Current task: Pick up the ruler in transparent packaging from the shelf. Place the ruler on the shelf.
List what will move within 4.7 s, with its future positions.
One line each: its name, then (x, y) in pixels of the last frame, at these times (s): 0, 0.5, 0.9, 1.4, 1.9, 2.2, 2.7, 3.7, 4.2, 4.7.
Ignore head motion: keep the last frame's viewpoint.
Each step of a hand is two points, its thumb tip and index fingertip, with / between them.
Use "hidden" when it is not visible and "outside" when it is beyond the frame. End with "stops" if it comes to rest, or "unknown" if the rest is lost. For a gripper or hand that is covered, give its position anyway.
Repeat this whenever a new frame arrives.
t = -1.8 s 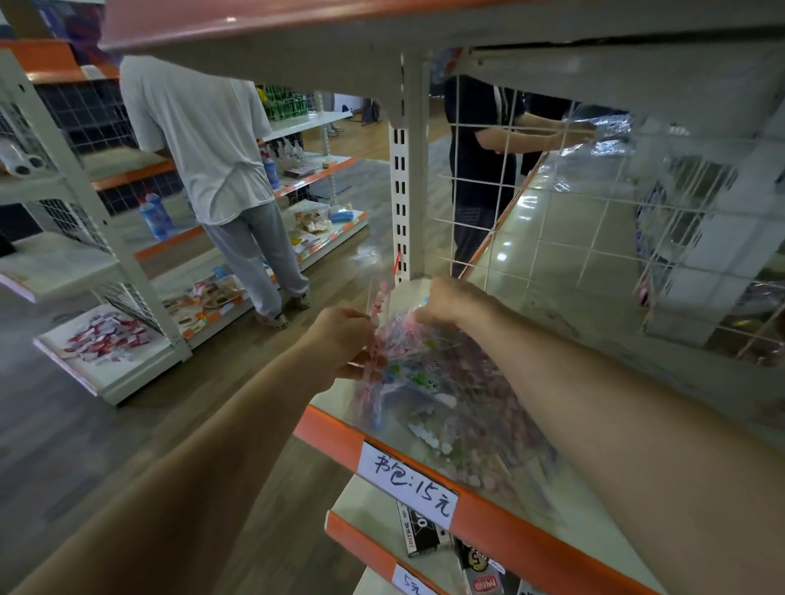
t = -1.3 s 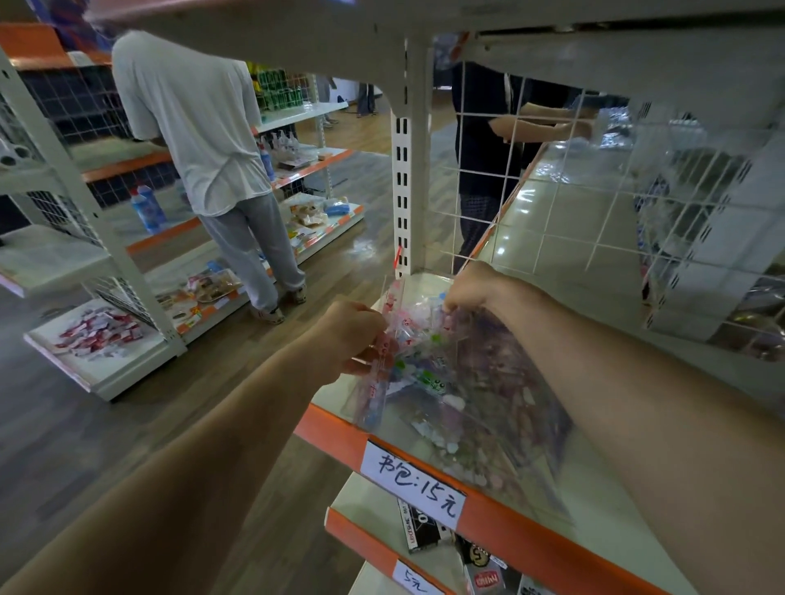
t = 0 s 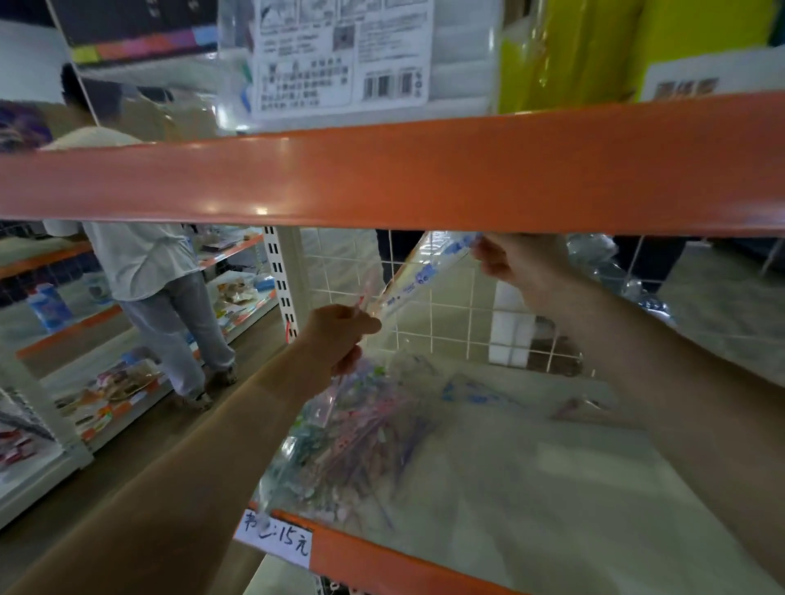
blue-patterned ruler in clear sleeve: (423, 272) (589, 300) (744, 390) outside outside outside outside outside (774, 510) (774, 510)
pink-patterned ruler in clear sleeve: (350, 337) (510, 308) (708, 356) outside hidden hidden hidden (780, 492) outside outside
left hand: (377, 327)/(372, 326) (516, 322)/(517, 324) (668, 380)/(682, 377) (777, 461)/(770, 447) (772, 496)/(756, 487) (754, 478)/(745, 482) (782, 499)/(757, 482) (769, 512)/(734, 471) outside (724, 413)/(713, 386)
right hand: (476, 231)/(479, 235) (704, 279)/(703, 279) outside outside outside outside outside outside outside outside

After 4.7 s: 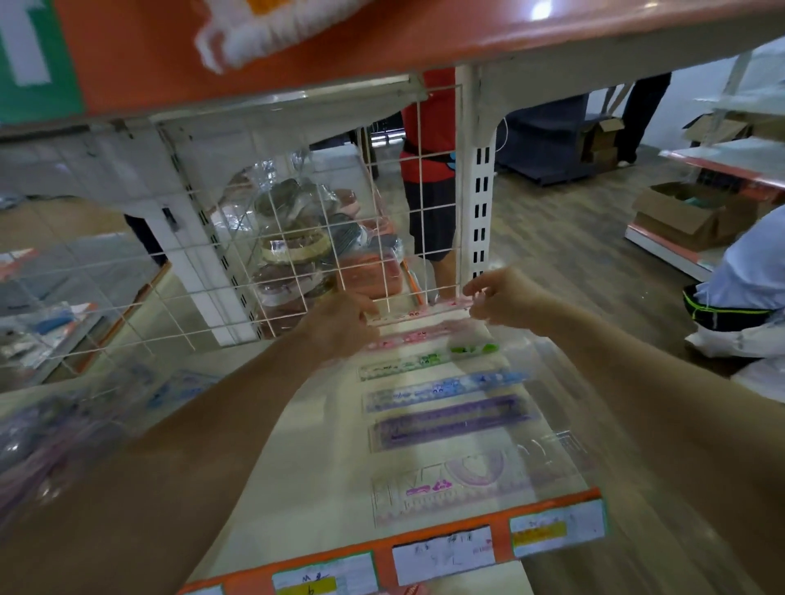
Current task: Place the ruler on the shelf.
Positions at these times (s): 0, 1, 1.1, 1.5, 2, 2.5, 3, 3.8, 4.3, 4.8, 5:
pink-patterned ruler in clear sleeve: (420, 314) (358, 361) stops
pink rulers in clear sleeves: hidden hidden hidden hidden hidden outside outside outside outside (66, 391) (121, 374)
pale purple transparent ruler in sleeve: hidden hidden hidden hidden hidden hidden hidden hidden outside (85, 353) (147, 336)
left hand: (378, 329)/(378, 308) (248, 339)/(253, 324) (188, 360)/(193, 339) outside outside outside outside outside outside (82, 380)/(119, 368) (147, 360)/(159, 361)
right hand: (475, 309)/(462, 294) (302, 317)/(310, 334) (261, 324)/(274, 341) (113, 397)/(109, 392) (119, 414)/(112, 406) outside (3, 522)/outside outside outside (88, 366)/(90, 337) (159, 343)/(161, 327)

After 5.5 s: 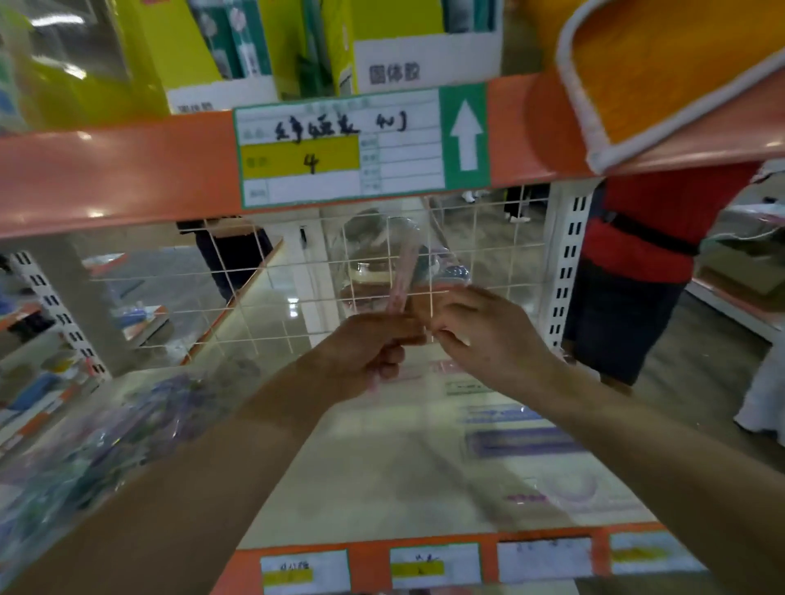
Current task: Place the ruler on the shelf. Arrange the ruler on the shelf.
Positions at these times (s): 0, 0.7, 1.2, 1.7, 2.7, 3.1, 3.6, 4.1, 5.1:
pink rulers in clear sleeves: (399, 294) (479, 323) (473, 344) (463, 350) (426, 345) (432, 356) (432, 369) (442, 370) (448, 380)
pale purple transparent ruler in sleeve: (429, 321) (549, 345) (552, 401) (557, 394) (540, 348) (542, 357) (517, 388) (517, 394) (517, 406)
left hand: (426, 324)/(424, 327) (488, 351)/(492, 343) (475, 348)/(473, 371) (461, 355)/(456, 376) (427, 370)/(426, 373) (429, 385)/(426, 390) (440, 389)/(440, 393) (454, 388)/(456, 392) (469, 421)/(456, 407)
right hand: (433, 331)/(433, 339) (612, 340)/(609, 341) (621, 394)/(615, 396) (638, 389)/(634, 392) (599, 348)/(593, 342) (611, 355)/(603, 350) (594, 379)/(587, 381) (593, 393)/(587, 395) (569, 387)/(567, 391)

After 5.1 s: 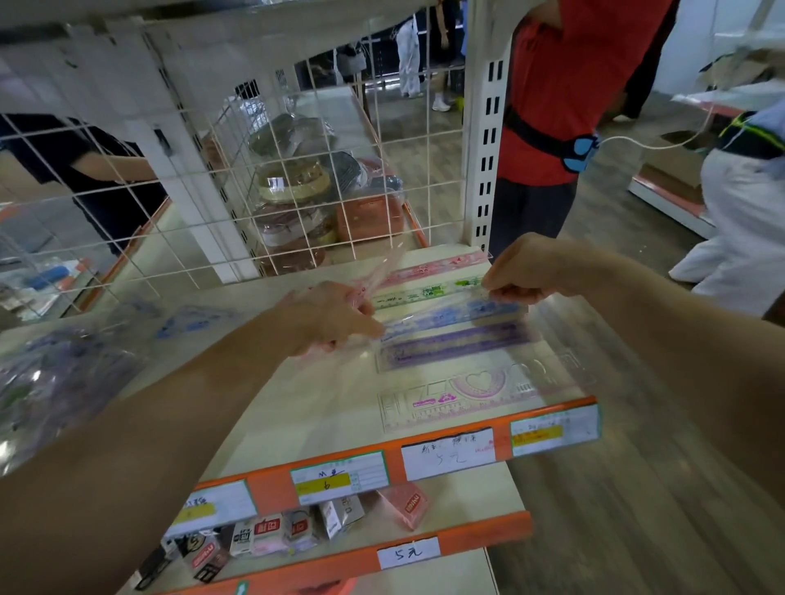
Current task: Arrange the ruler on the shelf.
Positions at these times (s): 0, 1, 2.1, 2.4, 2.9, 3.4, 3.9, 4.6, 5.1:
pink rulers in clear sleeves: (359, 294) (368, 300) (347, 292) (349, 288) (365, 301) (357, 313) (355, 278) (359, 307) (327, 307)
pale purple transparent ruler in sleeve: (435, 313) (448, 352) (430, 287) (433, 288) (455, 336) (441, 337) (446, 300) (442, 332) (429, 339)
left hand: (383, 334)/(371, 322) (366, 322)/(366, 320) (355, 309)/(354, 308) (359, 300)/(357, 305) (380, 327)/(382, 323) (364, 333)/(362, 341) (388, 291)/(392, 303) (376, 323)/(370, 332) (347, 313)/(344, 324)
right hand: (487, 287)/(487, 292) (527, 285)/(516, 282) (476, 286)/(462, 263) (484, 285)/(470, 262) (504, 340)/(491, 322) (488, 341)/(479, 331) (493, 309)/(484, 293) (466, 333)/(461, 308) (450, 346)/(443, 334)

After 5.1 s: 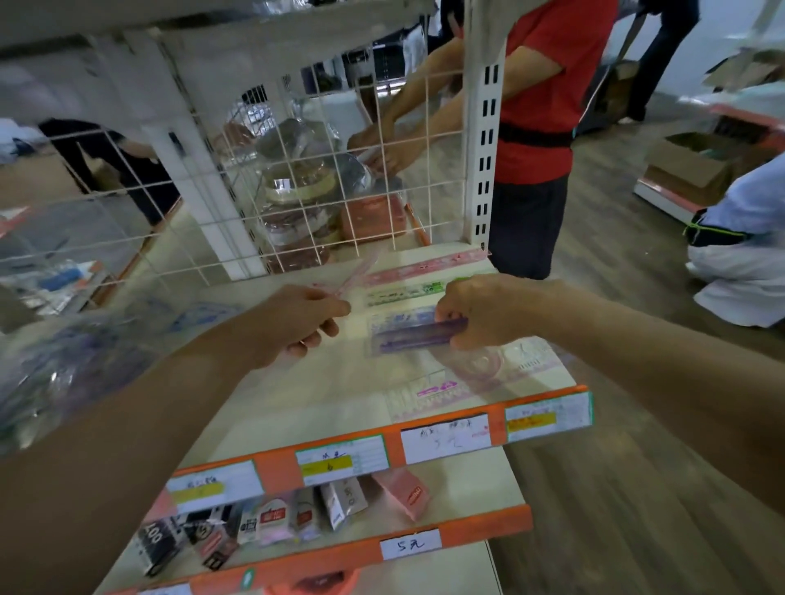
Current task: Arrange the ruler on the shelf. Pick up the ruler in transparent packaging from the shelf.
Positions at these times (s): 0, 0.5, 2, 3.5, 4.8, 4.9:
pink rulers in clear sleeves: (331, 301) (369, 289) (342, 277) (425, 266) hidden hidden
pale purple transparent ruler in sleeve: (429, 331) (449, 331) (449, 331) (449, 331) hidden hidden
left hand: (350, 307)/(347, 317) (400, 292)/(403, 301) (363, 253)/(367, 262) (397, 279)/(392, 264) (13, 348)/(24, 327) outside
right hand: (449, 338)/(443, 327) (422, 230)/(423, 244) (470, 237)/(472, 236) (457, 262)/(447, 255) (110, 322)/(134, 328) (85, 342)/(108, 347)

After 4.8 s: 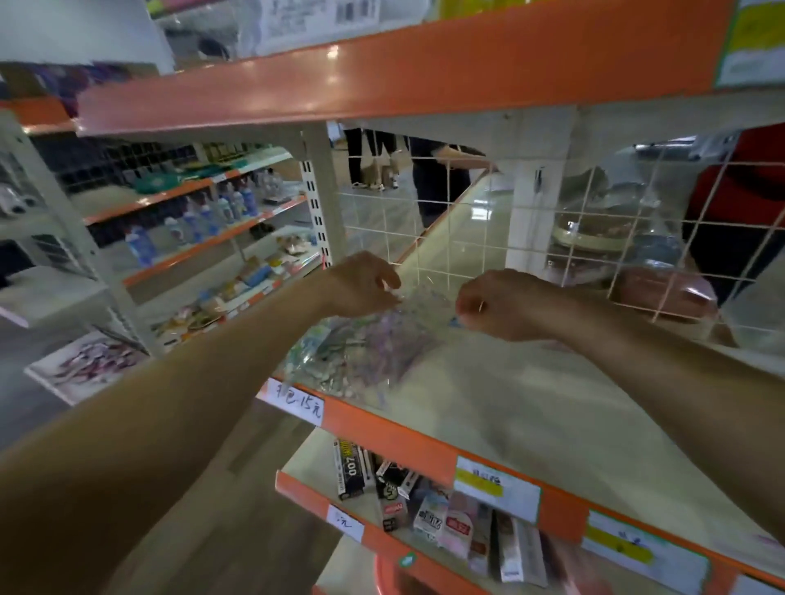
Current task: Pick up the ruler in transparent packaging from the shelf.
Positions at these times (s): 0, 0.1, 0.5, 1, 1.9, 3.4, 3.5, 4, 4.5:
green-patterned ruler in clear sleeve: hidden hidden hidden hidden (303, 339) (284, 307) (291, 311) (303, 312) (328, 301)
left hand: (396, 301)/(399, 287) (368, 305)/(370, 293) (312, 335)/(302, 315) (314, 353)/(306, 326) (317, 318)/(307, 317) (293, 297)/(300, 302) (295, 305)/(305, 308) (301, 313)/(310, 318) (339, 293)/(343, 304)
right hand: (464, 310)/(467, 319) (438, 317)/(442, 325) (371, 336)/(363, 321) (352, 333)/(342, 322) (395, 329)/(373, 329) (353, 323)/(347, 316) (352, 327)/(348, 323) (366, 317)/(356, 298) (391, 312)/(393, 315)

